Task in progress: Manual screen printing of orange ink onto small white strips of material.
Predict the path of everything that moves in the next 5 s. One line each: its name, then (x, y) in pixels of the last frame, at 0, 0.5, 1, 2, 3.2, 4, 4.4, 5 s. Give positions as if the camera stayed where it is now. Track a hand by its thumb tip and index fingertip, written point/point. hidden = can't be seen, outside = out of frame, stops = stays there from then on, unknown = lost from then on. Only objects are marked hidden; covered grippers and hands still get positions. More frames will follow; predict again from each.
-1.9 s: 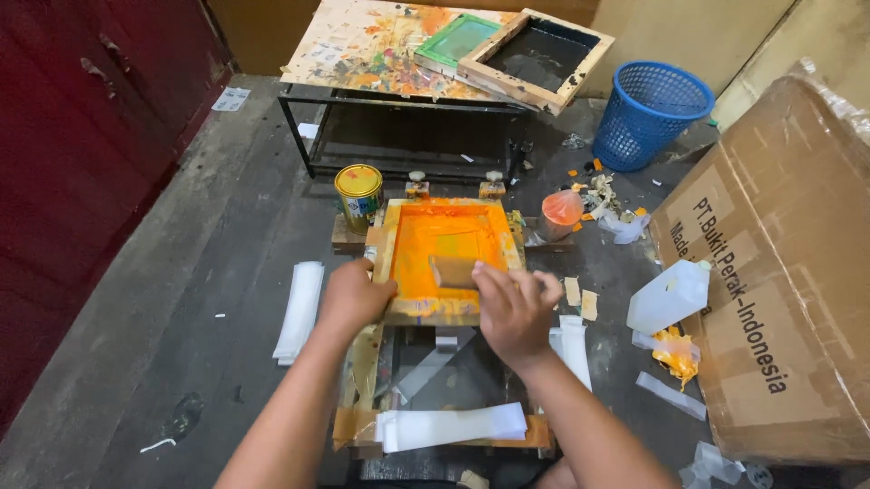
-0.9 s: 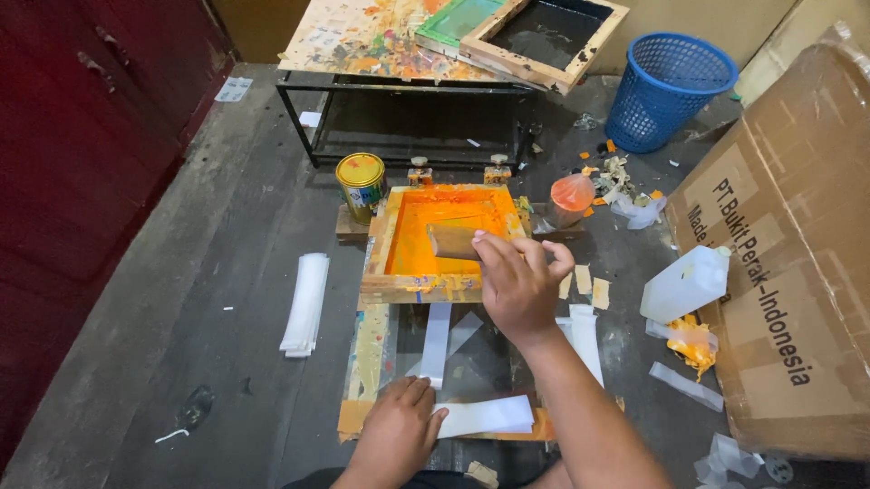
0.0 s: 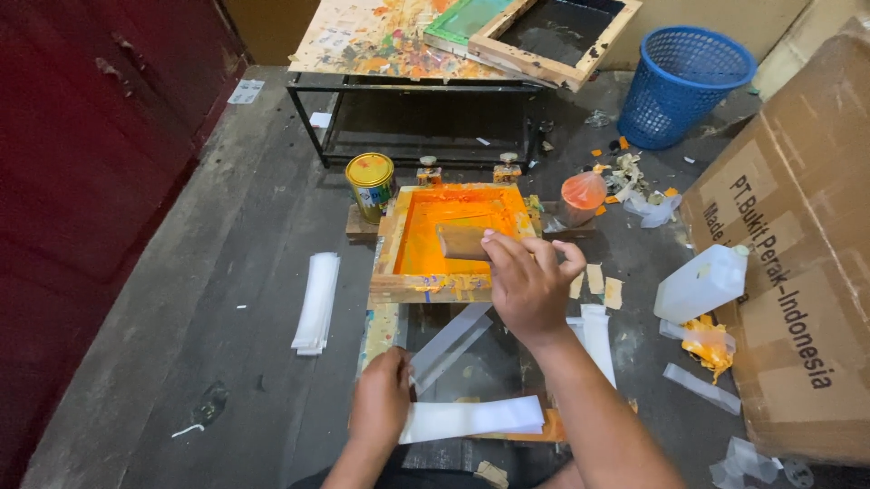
translucent white strip: (447, 338) (317, 264) (319, 298) (320, 299) hidden hidden hidden hidden
translucent white strip: hidden hidden hidden (466, 399) (451, 326) (459, 322) (460, 316) (460, 314)
left hand: (399, 372)/(406, 369) (293, 316)/(291, 315) (298, 331)/(293, 330) (403, 398)/(403, 403) (468, 400)/(444, 355) (496, 394)/(464, 350) (499, 374)/(465, 331) (498, 374)/(464, 330)

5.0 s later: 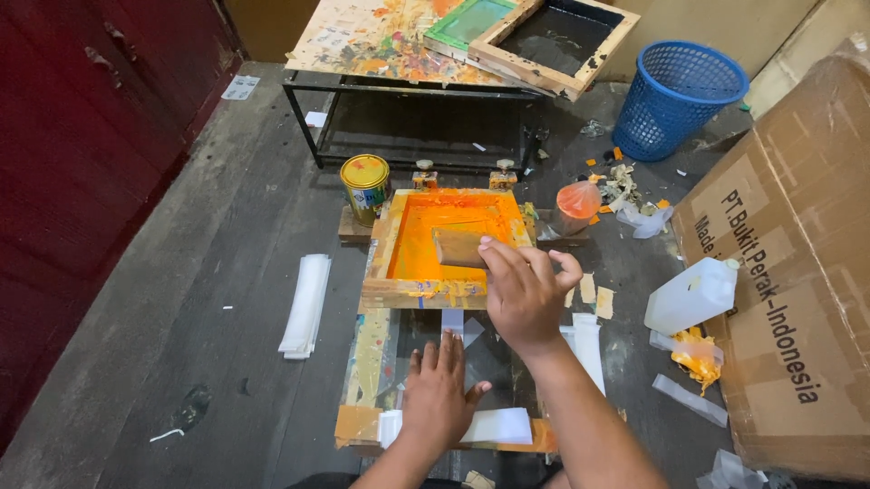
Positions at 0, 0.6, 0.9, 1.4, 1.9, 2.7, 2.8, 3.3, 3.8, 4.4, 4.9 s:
small wooden squeegee: (459, 249) (459, 249) (461, 250) (462, 259) (461, 311) (459, 244) (459, 244) (455, 307) (450, 266) (452, 280) (454, 302)
wooden printing screen with orange ink: (446, 246) (447, 246) (448, 247) (448, 250) (456, 270) (453, 276) stops
left hand: (489, 382)/(456, 337) (489, 383)/(458, 338) (490, 384)/(458, 339) (474, 370)/(450, 342) (398, 311)/(384, 287) stops
right hand: (502, 261)/(484, 247) (499, 258)/(483, 247) (499, 261)/(485, 247) (498, 267)/(485, 256) (489, 320)/(472, 311) (470, 253)/(464, 236) (467, 253)/(464, 238) (486, 320)/(463, 312) (455, 267)/(456, 266) (471, 294)/(456, 286) (458, 300)/(464, 303)

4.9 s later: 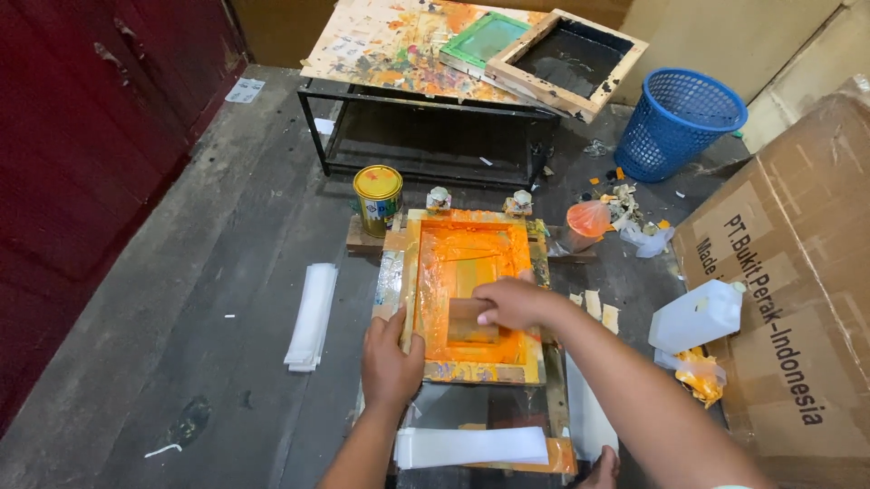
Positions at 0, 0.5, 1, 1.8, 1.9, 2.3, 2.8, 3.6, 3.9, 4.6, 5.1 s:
small wooden squeegee: (473, 319) (473, 253) (470, 336) (471, 254) (472, 262) (471, 328) (471, 277) (472, 334) (471, 315) (473, 285) (472, 324)
right hand: (478, 318)/(483, 321) (484, 255)/(480, 259) (485, 346)/(481, 340) (479, 256)/(478, 256) (484, 268)/(483, 271) (485, 333)/(486, 332) (479, 275)/(477, 277) (485, 343)/(477, 332) (477, 310)/(475, 314) (482, 297)/(478, 293) (480, 324)/(477, 324)

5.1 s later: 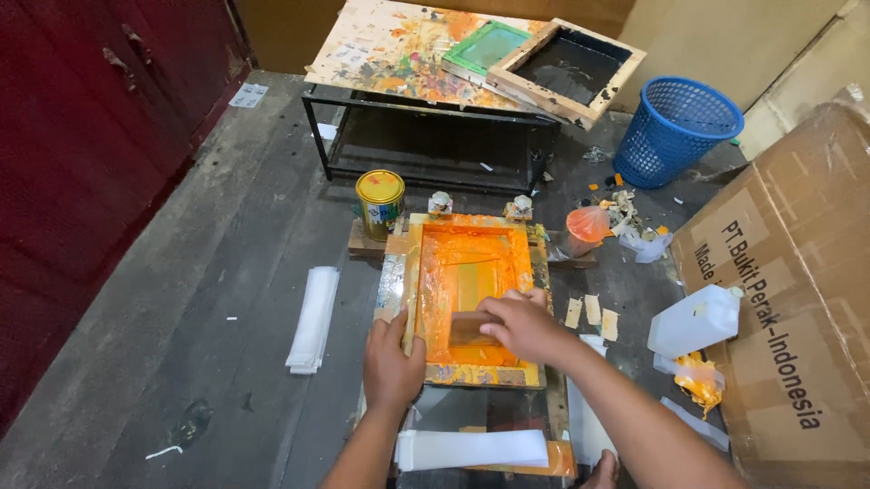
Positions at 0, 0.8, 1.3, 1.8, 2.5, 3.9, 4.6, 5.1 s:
small wooden squeegee: (473, 327) (473, 282) (472, 331) (477, 251) (477, 337) (470, 343) (471, 263) (467, 344)
right hand: (481, 327)/(478, 327) (480, 294)/(472, 283) (483, 332)/(478, 327) (487, 255)/(483, 250) (490, 341)/(483, 329) (484, 343)/(476, 333) (479, 269)/(473, 264) (484, 347)/(475, 337)

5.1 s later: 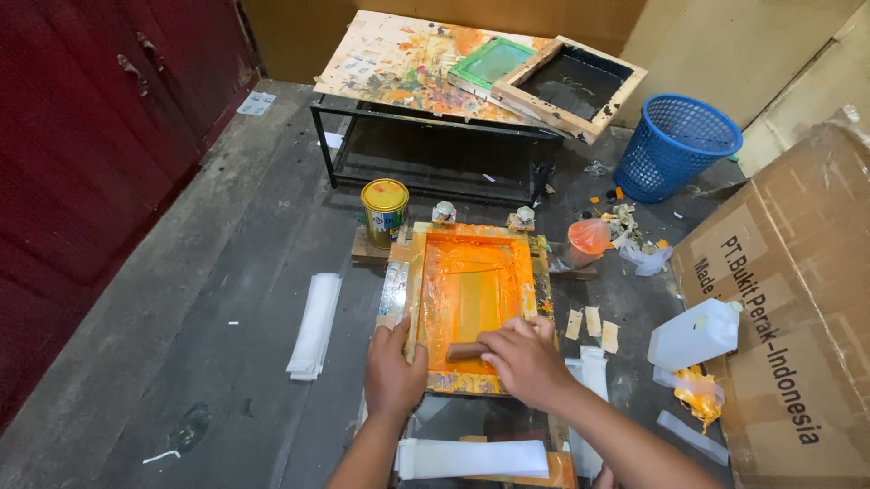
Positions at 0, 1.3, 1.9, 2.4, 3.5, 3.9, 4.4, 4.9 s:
small wooden squeegee: (470, 352) (475, 345) (478, 261) (472, 323) (475, 265) (472, 331) (473, 310) (474, 270)
right hand: (486, 355)/(478, 346) (492, 346)/(482, 336) (487, 259)/(482, 255) (485, 344)/(474, 327) (482, 272)/(478, 263) (487, 350)/(476, 334) (485, 300)/(478, 299) (481, 279)/(474, 274)

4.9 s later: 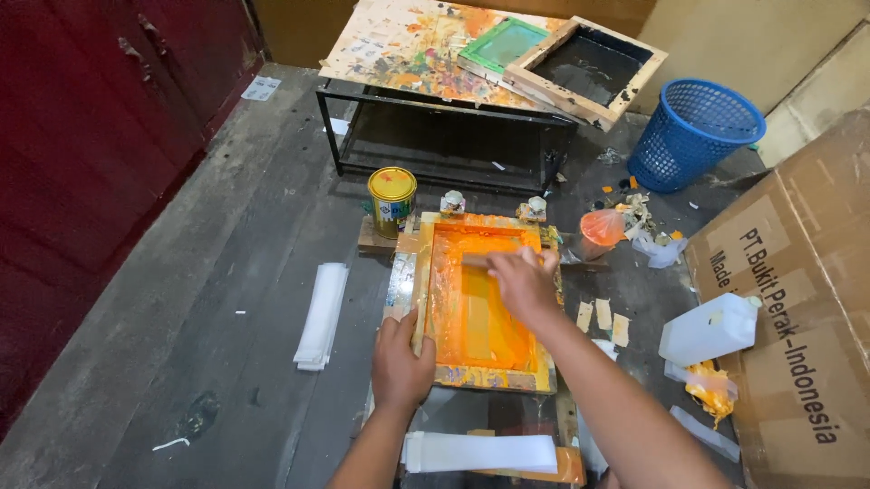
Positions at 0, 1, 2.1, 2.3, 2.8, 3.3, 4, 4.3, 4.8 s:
small wooden squeegee: (484, 262) (490, 251) (486, 297) (487, 259) (486, 277) (492, 338) (497, 347) (498, 341) (513, 288)
wooden printing screen with orange ink: (483, 299) (483, 299) (483, 299) (483, 299) (483, 299) (483, 299) (484, 298) (483, 292) (491, 272)
left hand: (428, 334)/(413, 309) (429, 334)/(413, 309) (429, 339)/(420, 314) (429, 340)/(420, 315) (428, 340)/(420, 316) (427, 345)/(418, 319) (423, 345)/(410, 331) (430, 335)/(409, 316) (419, 283)/(412, 283)
right hand: (491, 271)/(483, 266) (498, 250)/(493, 246) (496, 283)/(493, 283) (499, 249)/(498, 246) (495, 287)/(491, 276) (513, 355)/(496, 338) (519, 350)/(497, 346) (527, 350)/(507, 337) (536, 297)/(531, 285)

